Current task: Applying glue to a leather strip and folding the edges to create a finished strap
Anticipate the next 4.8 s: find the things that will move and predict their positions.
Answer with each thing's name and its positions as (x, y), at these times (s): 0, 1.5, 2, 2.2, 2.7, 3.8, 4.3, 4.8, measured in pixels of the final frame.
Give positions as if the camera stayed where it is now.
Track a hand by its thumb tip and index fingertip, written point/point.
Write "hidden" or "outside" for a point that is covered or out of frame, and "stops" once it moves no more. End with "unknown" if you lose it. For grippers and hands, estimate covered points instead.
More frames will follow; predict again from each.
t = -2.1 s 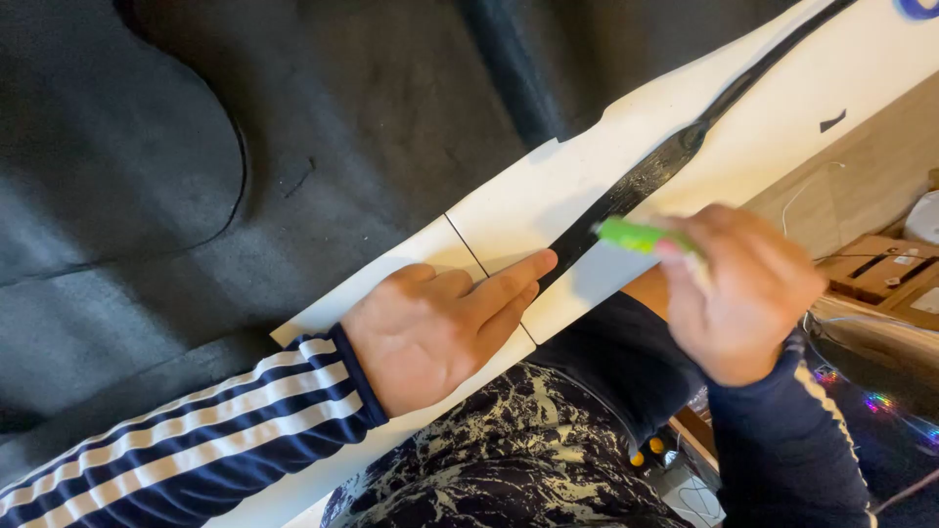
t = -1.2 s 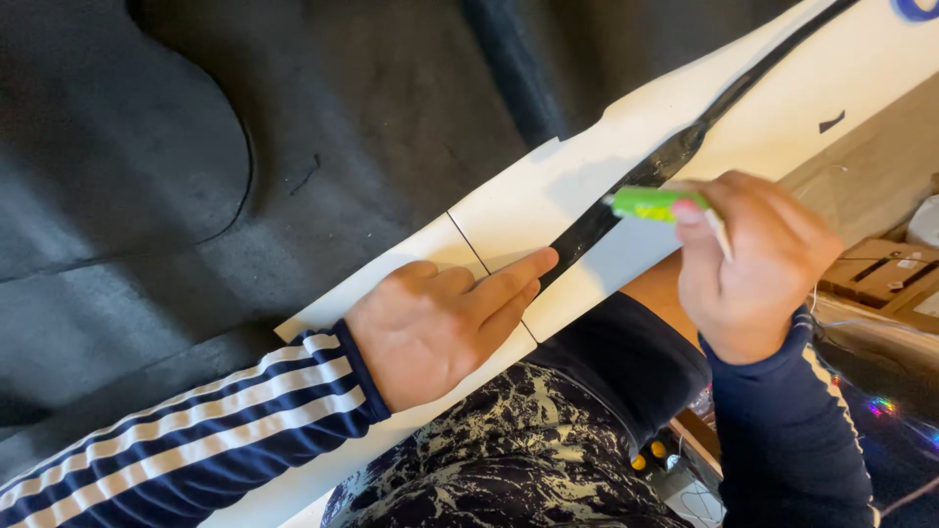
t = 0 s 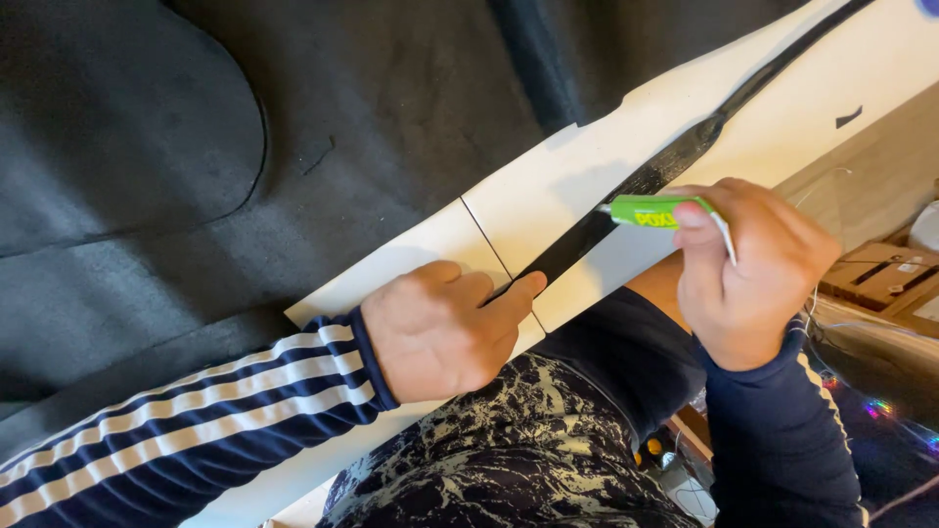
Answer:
green glue tube: (660, 213) (676, 219) (663, 237) (642, 256) (654, 231) (712, 268) (817, 242) (835, 211)
long black leather strip: (590, 232) (600, 224) (597, 227) (600, 220) (590, 231) (608, 217) (657, 195) (665, 193)
left hand: (493, 315)/(487, 330) (488, 310)/(479, 335) (492, 313)/(475, 339) (491, 313)/(476, 338) (493, 313)/(483, 334) (501, 309)/(495, 322) (541, 291)/(585, 272) (573, 273)/(612, 223)
right hand: (692, 205)/(675, 195) (709, 218)/(693, 210) (700, 240)/(688, 242) (662, 256)/(653, 239) (688, 225)/(679, 230) (764, 269)/(708, 240) (880, 248)/(801, 225) (885, 221)/(823, 192)

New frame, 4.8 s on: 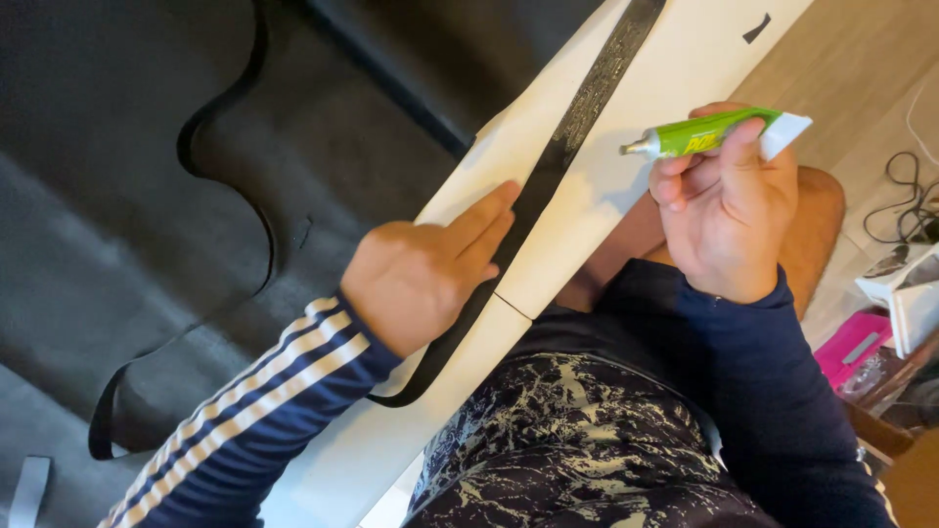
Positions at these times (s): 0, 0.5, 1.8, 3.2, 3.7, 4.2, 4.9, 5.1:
green glue tube: (712, 133) (618, 152) (579, 139) (543, 194) (603, 97) (547, 172) (572, 107) (557, 127)
long black leather strip: (546, 176) (545, 193) (526, 178) (525, 164) (532, 163) (524, 162) (528, 168) (524, 172)
left hand: (496, 265)/(510, 215) (490, 303)/(506, 249) (459, 268)/(467, 277) (467, 274)/(468, 280) stops
right hand: (753, 125)/(700, 120) (623, 143)/(622, 140) (570, 131)/(577, 136) (530, 191)/(535, 182) (593, 81)/(606, 123) (535, 170)/(537, 164) (563, 94)/(577, 120) (544, 120)/(553, 125)

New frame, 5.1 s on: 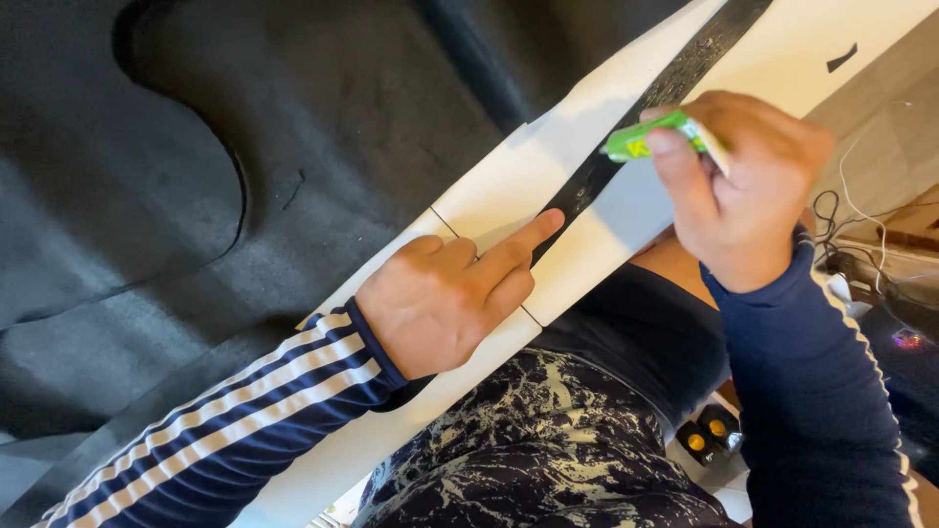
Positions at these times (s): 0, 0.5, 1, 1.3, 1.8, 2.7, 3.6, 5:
green glue tube: (657, 138) (671, 124) (703, 96) (633, 162) (635, 161) (596, 195) (619, 171) (638, 186)
long black leather strip: (591, 177) (593, 178) (595, 177) (577, 193) (574, 198) (546, 223) (560, 206) (569, 198)
right hand: (660, 130)/(639, 131) (673, 115)/(659, 131) (709, 77)/(702, 125) (633, 157)/(618, 148) (641, 155)/(624, 158) (598, 194)/(586, 187) (622, 168)/(614, 170) (637, 191)/(621, 181)

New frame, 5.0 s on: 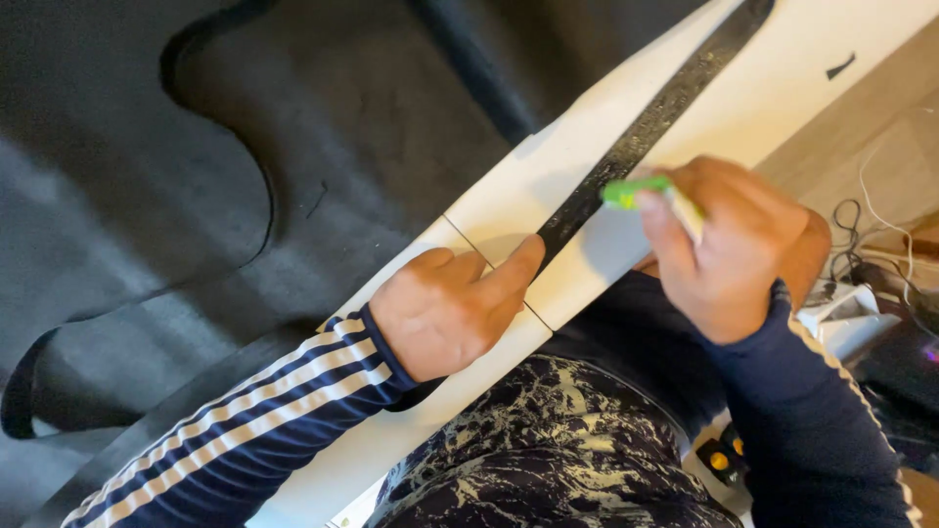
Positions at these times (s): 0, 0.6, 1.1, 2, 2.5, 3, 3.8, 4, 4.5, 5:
green glue tube: (646, 192) (614, 231) (630, 223) (585, 224) (607, 208) (844, 183) (653, 202) (676, 218) (679, 226) (681, 226)
long black leather strip: (580, 205) (587, 201) (588, 201) (538, 251) (550, 243) (586, 220) (642, 144) (623, 103) (650, 62) (650, 81)
left hand: (513, 286)/(515, 277) (504, 287)/(514, 280) (509, 283)/(518, 279) (514, 284)/(500, 295) (520, 284)/(499, 300) (523, 294)/(533, 267) outside outside outside unknown
right hand: (644, 196)/(630, 188) (612, 234)/(602, 221) (635, 219)/(610, 210) (590, 225)/(561, 220) (607, 203)/(599, 204) (873, 181)/(861, 180) (681, 196)/(629, 192) (714, 215)/(639, 200) stops

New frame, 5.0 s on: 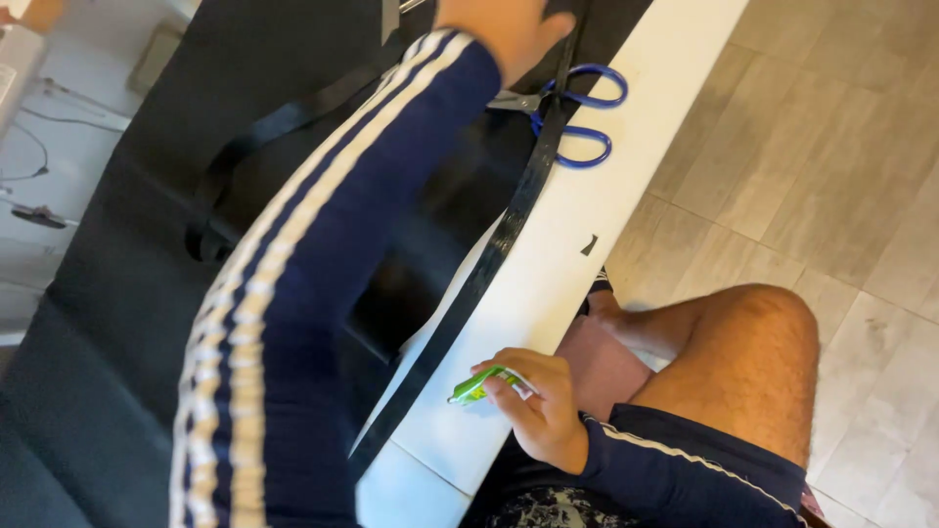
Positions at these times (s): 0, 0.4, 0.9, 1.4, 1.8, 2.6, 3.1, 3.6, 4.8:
green glue tube: (489, 384) (493, 376) (553, 381) (575, 323) (552, 321) (583, 366) (621, 383) (552, 319) (491, 330)
long black leather strip: (477, 285) (457, 307) (481, 346) (479, 349) (464, 348) (471, 363) (473, 356) (477, 333) (487, 344)
right hand: (488, 375)/(470, 373) (500, 368)/(480, 367) (558, 374)/(545, 369) (576, 320)/(566, 310) (547, 315)/(548, 309) (585, 364)/(570, 351) (628, 380)/(609, 358) (547, 316)/(549, 313) (475, 326)/(494, 321)

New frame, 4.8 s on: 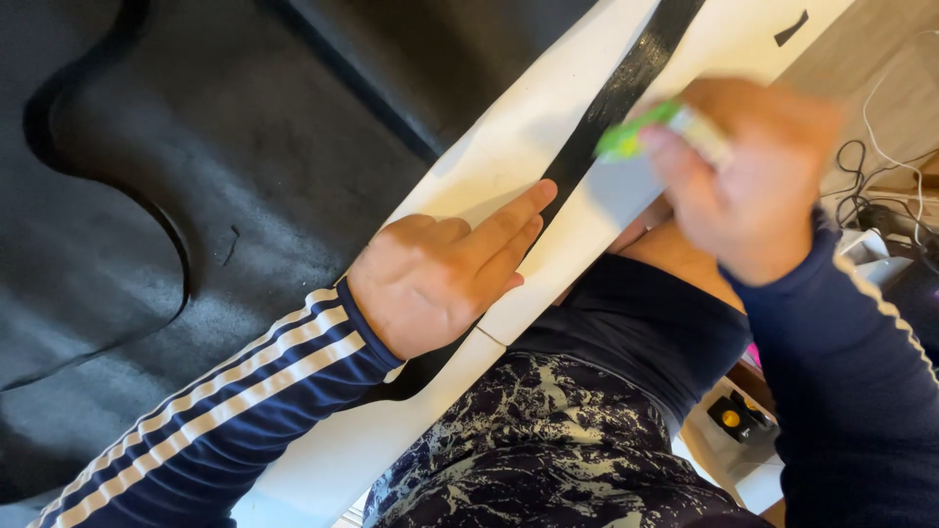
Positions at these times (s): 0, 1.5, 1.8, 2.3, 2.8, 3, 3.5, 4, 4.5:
green glue tube: (654, 132) (603, 142) (632, 100) (653, 71) (601, 145) (572, 182) (578, 169) (582, 180) (587, 183)
long black leather strip: (575, 158) (559, 170) (568, 162) (574, 154) (553, 183) (541, 201) (541, 196) (538, 203) (535, 205)
left hand: (521, 272)/(534, 218) (517, 262)/(528, 217) (519, 271)/(532, 217) (521, 264)/(532, 214) (522, 267)/(536, 215) (521, 274)/(537, 211) (523, 269)/(537, 209) (526, 268)/(522, 230) (523, 261)/(491, 270)
right hand: (655, 117)/(636, 120) (602, 137)/(598, 131) (625, 104)/(609, 116) (644, 79)/(642, 95) (584, 155)/(590, 139) (575, 174)/(568, 156) (579, 153)/(576, 148) (579, 161)/(583, 159) (583, 178)/(584, 167)

